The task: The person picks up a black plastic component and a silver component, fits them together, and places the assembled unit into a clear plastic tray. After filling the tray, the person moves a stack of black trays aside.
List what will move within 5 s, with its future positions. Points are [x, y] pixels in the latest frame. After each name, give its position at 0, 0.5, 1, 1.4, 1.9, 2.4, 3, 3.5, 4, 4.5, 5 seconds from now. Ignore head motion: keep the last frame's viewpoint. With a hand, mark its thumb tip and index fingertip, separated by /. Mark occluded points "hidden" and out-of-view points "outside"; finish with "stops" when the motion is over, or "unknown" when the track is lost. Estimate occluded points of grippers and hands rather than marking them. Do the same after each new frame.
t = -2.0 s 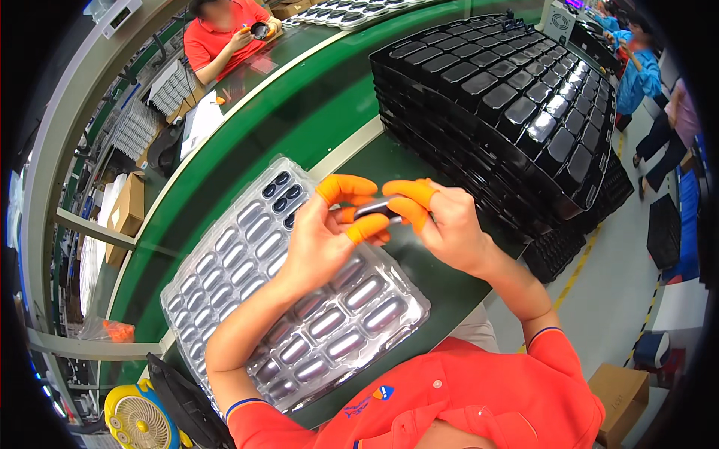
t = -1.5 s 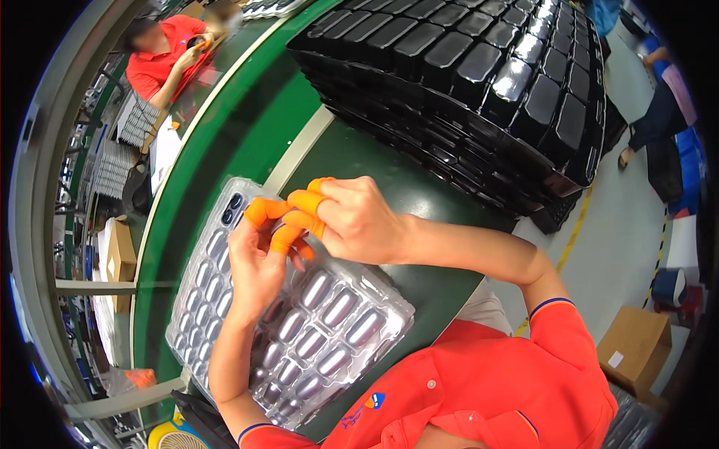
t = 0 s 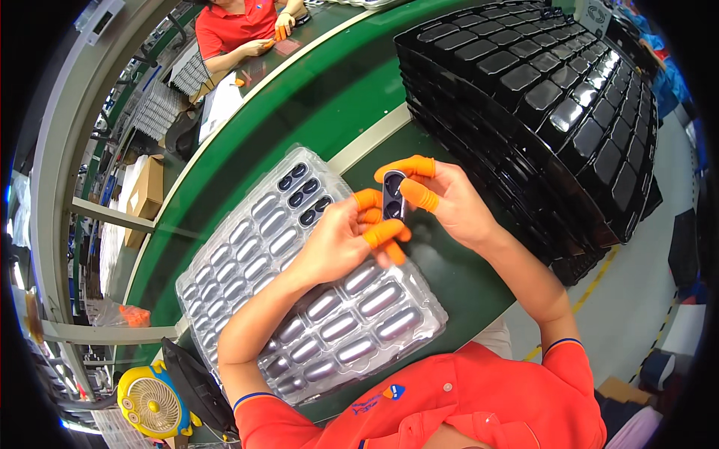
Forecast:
black and silver oval assembly: [393, 196] [400, 223] [414, 221] [412, 214] [404, 233] [344, 243] stops
silver oval shell: [361, 277] [361, 277] [361, 277] [361, 277] [361, 277] [361, 277] [365, 276] [398, 270] [434, 263] [421, 254] [409, 256]
black oval insert: hidden hidden hidden hidden hidden hidden [591, 24] [530, 15] [448, 246] [425, 247] [409, 248]
left hand: [392, 219]/[394, 202] [398, 226]/[392, 215] [392, 238]/[397, 200] [397, 240]/[399, 197] [413, 243]/[405, 216] [343, 246]/[326, 232] [366, 292]/[359, 260] [389, 285]/[401, 250] [417, 281]/[427, 238] [409, 270]/[416, 227] [405, 255]/[402, 228]
right hand: [404, 173]/[388, 166] [398, 206]/[399, 214] [419, 164]/[406, 225] [437, 171]/[411, 220] [418, 212]/[412, 215] [461, 229]/[447, 234] [594, 37]/[583, 21] [528, 17]/[521, 7] [469, 252]/[476, 236] [441, 247]/[446, 231] [420, 251]/[418, 228]

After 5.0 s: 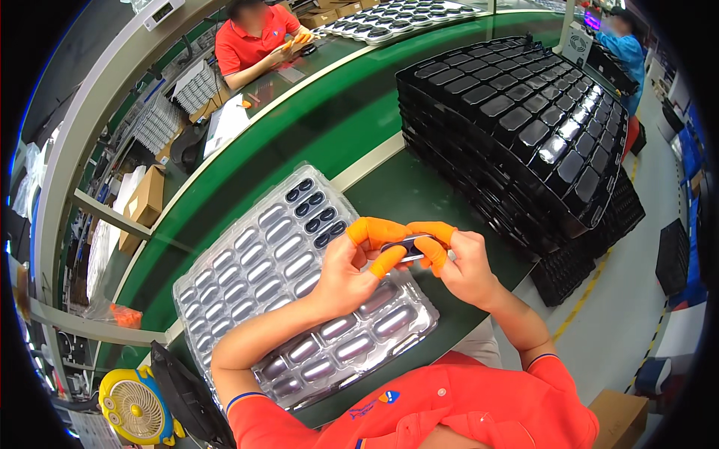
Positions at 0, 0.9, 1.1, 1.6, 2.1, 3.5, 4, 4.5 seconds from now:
silver oval shell: [404, 253] [402, 236] [400, 240] [411, 233] [413, 248] [414, 252] [417, 254] [422, 260]
black oval insert: [404, 246] [403, 235] [401, 239] [412, 232] [414, 246] [417, 250] [417, 254] [423, 259]
left hand: [401, 250]/[398, 228] [397, 239]/[398, 228] [390, 239]/[394, 226] [396, 245]/[408, 222] [404, 252]/[412, 250] [393, 246]/[405, 231] [405, 275]/[404, 240] [410, 281]/[407, 241]
right hand: [413, 250]/[411, 231] [419, 231]/[416, 221] [417, 230]/[413, 221] [426, 221]/[421, 209] [420, 227]/[414, 221] [418, 225]/[407, 258] [443, 228]/[425, 253] [451, 228]/[429, 254]

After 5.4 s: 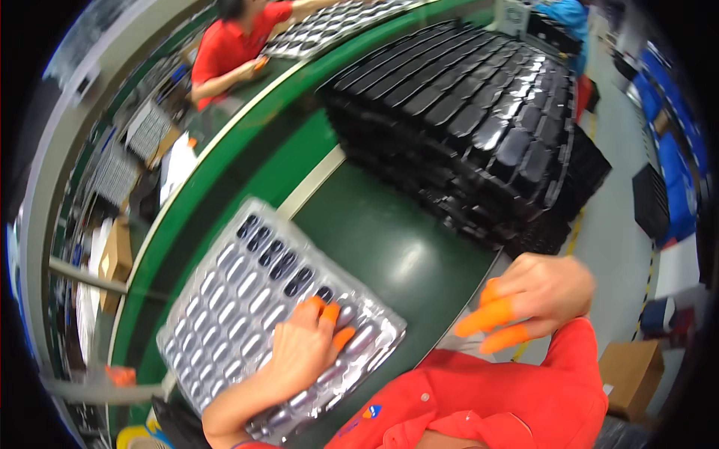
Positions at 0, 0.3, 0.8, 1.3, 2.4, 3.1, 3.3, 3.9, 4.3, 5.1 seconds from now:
silver oval shell: [343, 318] [343, 320] [334, 248] [348, 265] [354, 273] [348, 276] [354, 273] [371, 257] [370, 282] [343, 303]
black oval insert: hidden hidden [481, 28] [408, 242] [356, 267] [347, 273] [352, 271] [368, 256] [370, 282] [343, 302]
left hand: [344, 333]/[332, 312] [338, 335]/[334, 304] [326, 266]/[323, 233] [340, 272]/[350, 236] [352, 279]/[348, 247] [353, 278]/[351, 264] [355, 273]/[352, 258] [352, 271]/[355, 256] [360, 285]/[359, 270] [340, 327]/[328, 293]
right hand: [483, 304]/[474, 289] [509, 40]/[506, 29] [485, 32]/[481, 29] [423, 250]/[425, 230] [376, 263]/[373, 249] [366, 272]/[358, 261] [371, 261]/[363, 253] [376, 233]/[356, 239] [362, 259]/[359, 276] [396, 250]/[387, 263]

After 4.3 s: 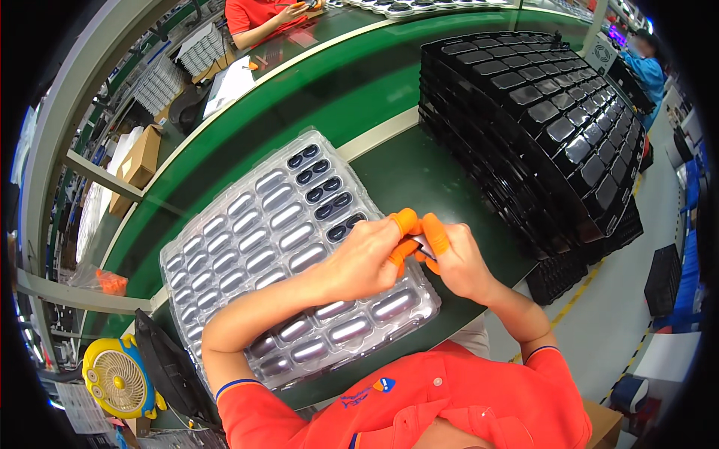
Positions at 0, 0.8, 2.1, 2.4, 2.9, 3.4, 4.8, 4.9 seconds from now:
silver oval shell: [421, 247] [391, 260] hidden hidden hidden hidden hidden hidden
black oval insert: [422, 247] [391, 259] [381, 281] stops
silver oval shell: [392, 305] [392, 305] [410, 254] [424, 229] [426, 235] [426, 240] [418, 231] [413, 236]
black oval insert: hidden hidden [562, 54] [545, 130] [446, 215] [444, 218] [417, 228] [412, 233]
left hand: [412, 247]/[416, 231] [380, 285]/[378, 246] [395, 275]/[412, 242] [411, 235]/[421, 200] [417, 249]/[428, 206] [417, 249]/[426, 213] [415, 238]/[414, 224] [413, 240]/[410, 227]
right hand: [424, 221]/[409, 239] [459, 223]/[441, 233] [565, 50]/[561, 47] [568, 134]/[558, 109] [465, 226]/[469, 201] [458, 235]/[447, 203] [437, 236]/[436, 220] [436, 237]/[434, 224]

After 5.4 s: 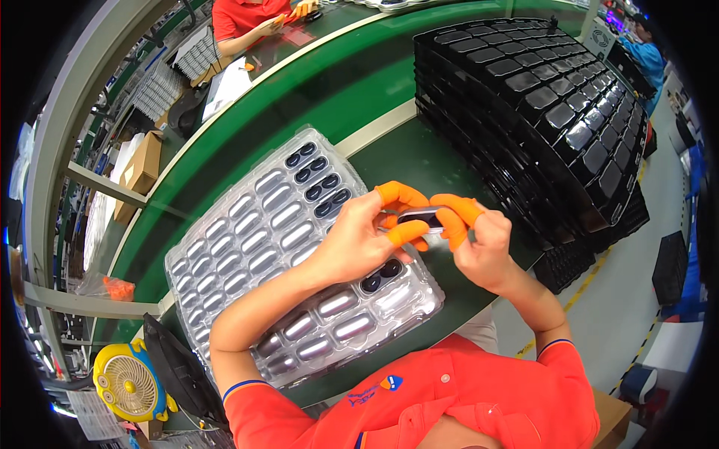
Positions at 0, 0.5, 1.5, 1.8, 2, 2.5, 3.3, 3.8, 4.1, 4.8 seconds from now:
silver oval shell: [420, 221] [437, 220] [442, 251] [412, 280] [395, 303] hidden hidden hidden hidden hidden
black oval insert: [420, 218] [436, 218] [442, 250] [412, 279] [394, 303] stops
silver oval shell: [268, 182] [268, 182] [268, 182] [268, 182] [268, 182] [266, 182] [382, 191] [446, 241] [440, 235] [412, 234]
black oval insert: hidden hidden hidden hidden hidden hidden [549, 25] [470, 213] [442, 222] [405, 228]
left hand: [414, 219]/[416, 210] [418, 226]/[422, 211] [425, 259]/[439, 222] [394, 298]/[398, 261] [379, 319]/[375, 289] [267, 187]/[259, 177] [367, 207]/[376, 171] [424, 257]/[441, 216] [423, 248]/[434, 209] [400, 222]/[399, 207]
right hand: [445, 216]/[440, 204] [451, 206]/[433, 189] [452, 197]/[415, 234] [497, 199]/[469, 223] [503, 227]/[483, 235] [609, 112]/[607, 110] [551, 27]/[543, 21] [488, 224]/[490, 201] [459, 227]/[462, 210] [414, 225]/[418, 200]

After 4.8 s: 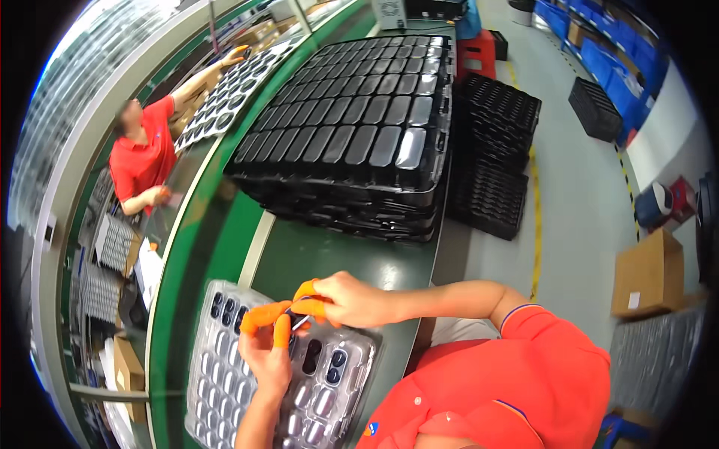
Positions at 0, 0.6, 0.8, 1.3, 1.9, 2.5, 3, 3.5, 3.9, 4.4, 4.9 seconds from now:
silver oval shell: [298, 321] [301, 326] [299, 306] [298, 312] [297, 309] [297, 316] [301, 308] [312, 326] [306, 319] [300, 327] [212, 334]
black oval insert: [297, 318] [301, 306] [302, 302] [305, 305] [309, 300] [309, 307] [316, 299] [327, 320] [321, 310] [315, 316] [213, 332]
left hand: [289, 317]/[282, 307] [295, 317]/[292, 313] [290, 311]/[291, 298] [300, 312]/[298, 297] [299, 317]/[300, 291] [299, 313]/[301, 300] [307, 321]/[293, 307] [311, 322]/[307, 307] [316, 331]/[300, 304] [314, 336]/[294, 309] [214, 343]/[199, 334]
right hand: [300, 313]/[294, 292] [303, 313]/[300, 308] [309, 291]/[301, 285] [311, 294]/[302, 291] [324, 288]/[312, 282] [319, 297]/[310, 290] [307, 284]/[304, 290] [311, 299]/[322, 309] [315, 283]/[317, 308] [329, 309]/[314, 302] [404, 233]/[395, 211]

